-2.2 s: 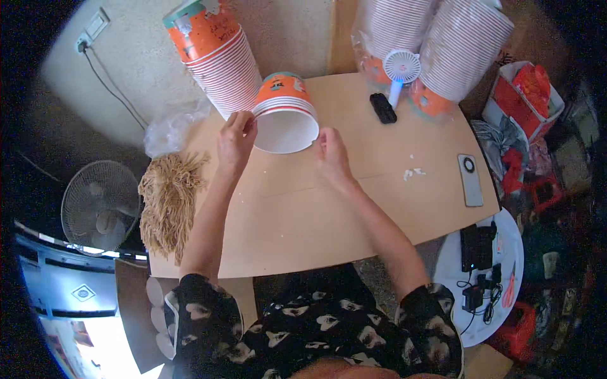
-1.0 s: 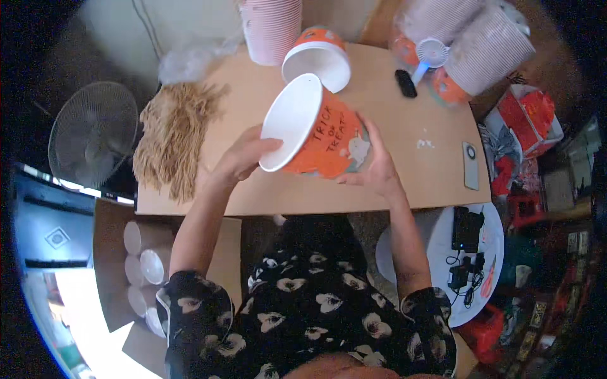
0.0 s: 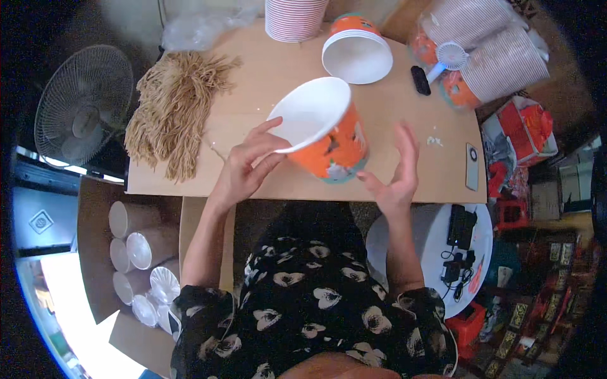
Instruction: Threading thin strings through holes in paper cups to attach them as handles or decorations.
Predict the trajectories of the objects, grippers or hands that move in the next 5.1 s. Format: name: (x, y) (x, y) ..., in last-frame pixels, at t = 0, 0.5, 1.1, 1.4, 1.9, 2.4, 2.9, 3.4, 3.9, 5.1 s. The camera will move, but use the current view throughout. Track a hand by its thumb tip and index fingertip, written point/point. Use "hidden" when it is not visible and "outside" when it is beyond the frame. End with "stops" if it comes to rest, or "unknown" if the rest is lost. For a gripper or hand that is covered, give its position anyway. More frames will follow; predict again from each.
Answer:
orange Halloween paper cup: (321, 128) (315, 129) (291, 129) (289, 128) (291, 133) (292, 139) (330, 138) (312, 121) stops
thin tan string: (217, 153) (217, 153) (217, 153) (217, 153) (217, 153) (217, 153) (217, 153) (217, 153) (219, 161) (285, 216)
left hand: (282, 156)/(290, 150) (273, 130)/(274, 95) (271, 110)/(276, 96) (280, 101)/(283, 94) (281, 104)/(282, 101) (285, 103)/(288, 99) (273, 157)/(275, 151) (273, 146)/(269, 125) (228, 172)/(223, 173) (218, 160)/(216, 160)
right hand: (351, 174)/(393, 129) (329, 175)/(350, 130) (301, 165)/(331, 102) (299, 162)/(329, 101) (304, 174)/(334, 109) (303, 188)/(339, 120) (314, 183)/(364, 148) (315, 179)/(357, 148) (294, 196)/(294, 191) (319, 230)/(323, 232)

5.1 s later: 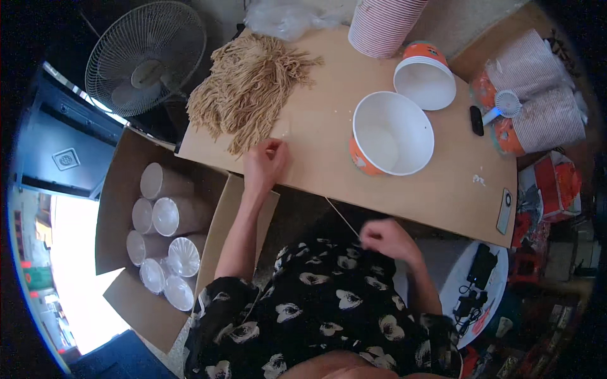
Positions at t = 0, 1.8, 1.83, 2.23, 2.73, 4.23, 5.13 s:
orange Halloween paper cup: (391, 135) (391, 135) (391, 135) (387, 128) (388, 119) (392, 117) (391, 113)
thin tan string: (341, 216) (388, 208) (387, 208) (397, 211) (391, 205) (387, 184) (395, 197)
left hand: (286, 147)/(283, 147) (381, 211)/(384, 205) (379, 205)/(382, 199) (365, 154)/(374, 146) (354, 131)/(369, 121) (389, 132)/(392, 120) (392, 150)/(397, 137)
right hand: (364, 237)/(367, 240) (396, 220)/(394, 220) (400, 220)/(397, 219) (418, 202)/(415, 200) (420, 187)/(418, 184) (401, 144)/(404, 147) (413, 164)/(414, 165)

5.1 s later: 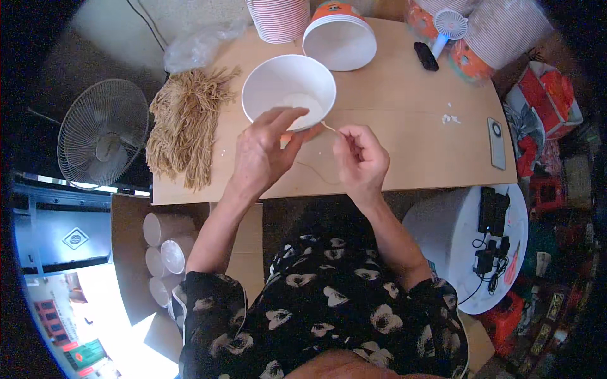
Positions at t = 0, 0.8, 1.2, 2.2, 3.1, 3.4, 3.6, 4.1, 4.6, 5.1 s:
orange Halloween paper cup: (289, 96) (294, 98) (294, 96) (296, 97) (290, 97) (288, 97) (288, 98) (251, 124) stops
thin tan string: (329, 179) (321, 166) (321, 140) (317, 135) (311, 164) (311, 161) (310, 162) (320, 171) (321, 111) (323, 112)
left hand: (306, 133)/(305, 117) (309, 162)/(303, 160) (300, 135)/(310, 113) (305, 132)/(315, 114) (311, 124)/(309, 122) (309, 126)/(311, 118) (308, 127)/(312, 122) (318, 114)/(320, 109) (313, 130)/(324, 96) (325, 116)/(325, 110)
right hand: (337, 137)/(339, 137) (330, 172)/(328, 165) (322, 145)/(326, 143) (313, 141)/(322, 137) (319, 133)/(320, 133) (317, 134)/(322, 133) (316, 134)/(321, 133) (322, 122)/(323, 117) (334, 108)/(332, 105) (332, 100)/(328, 99)

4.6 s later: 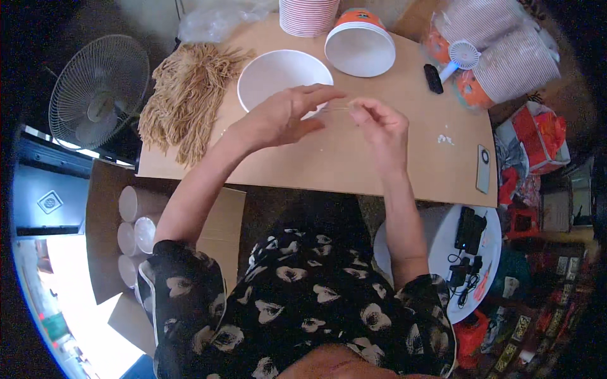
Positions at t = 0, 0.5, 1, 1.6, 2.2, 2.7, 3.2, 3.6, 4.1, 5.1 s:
thin tan string: (337, 109) (340, 110) (357, 114) (349, 110) (350, 114) (351, 118) (347, 118) (345, 110) (345, 111) (340, 122)
left hand: (325, 125)/(343, 95) (342, 114)/(342, 109) (338, 109)/(337, 115) (335, 112)/(341, 115) (332, 115)/(340, 104) (332, 119)/(337, 113) (333, 113)/(332, 115) (331, 118)/(333, 115) stops
right hand: (351, 109)/(348, 105) (352, 100)/(348, 99) (359, 125)/(358, 98) (358, 113)/(362, 109) (346, 116)/(346, 114) (347, 120)/(347, 120) (339, 122)/(338, 123) (343, 114)/(341, 124) (348, 114)/(345, 130) (340, 118)/(336, 113)

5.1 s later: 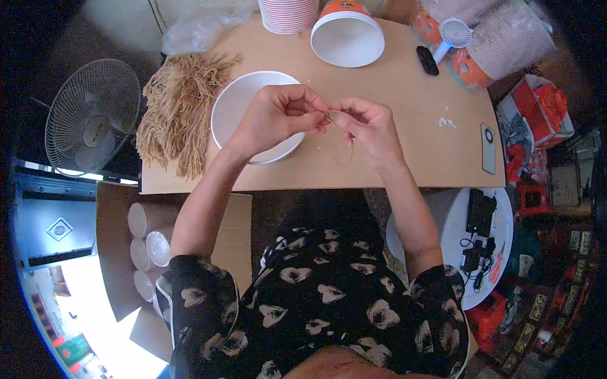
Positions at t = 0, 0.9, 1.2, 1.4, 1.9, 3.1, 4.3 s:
right hand: (333, 114)/(329, 109) (338, 116)/(331, 117) (344, 111)/(334, 113) (339, 111)/(332, 115) (346, 108)/(339, 110) (342, 113)/(339, 115) (361, 109)/(359, 112)

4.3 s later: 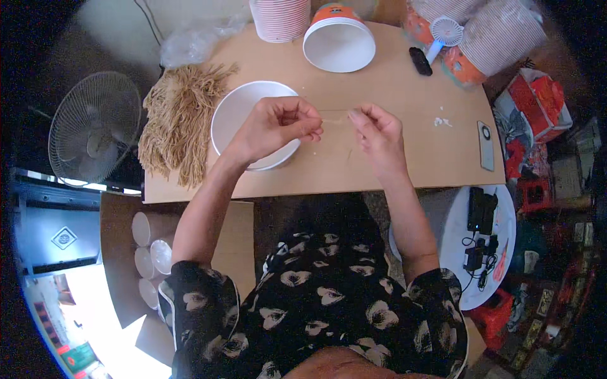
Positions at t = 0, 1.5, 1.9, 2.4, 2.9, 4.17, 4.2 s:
thin tan string: (336, 121) (339, 152) (341, 133) (315, 119) (308, 127) (302, 129) (301, 129)
left hand: (316, 121)/(318, 123) (322, 146)/(321, 140) (297, 126)/(297, 121) (293, 125)/(292, 122) (292, 129)/(290, 126) (284, 135)/(292, 120) (284, 134)/(291, 119)
right hand: (353, 113)/(351, 116) (358, 154)/(352, 157) (382, 136)/(382, 122) (332, 126)/(328, 119) (319, 130)/(317, 126) (308, 118)/(306, 122) (307, 118)/(305, 122)

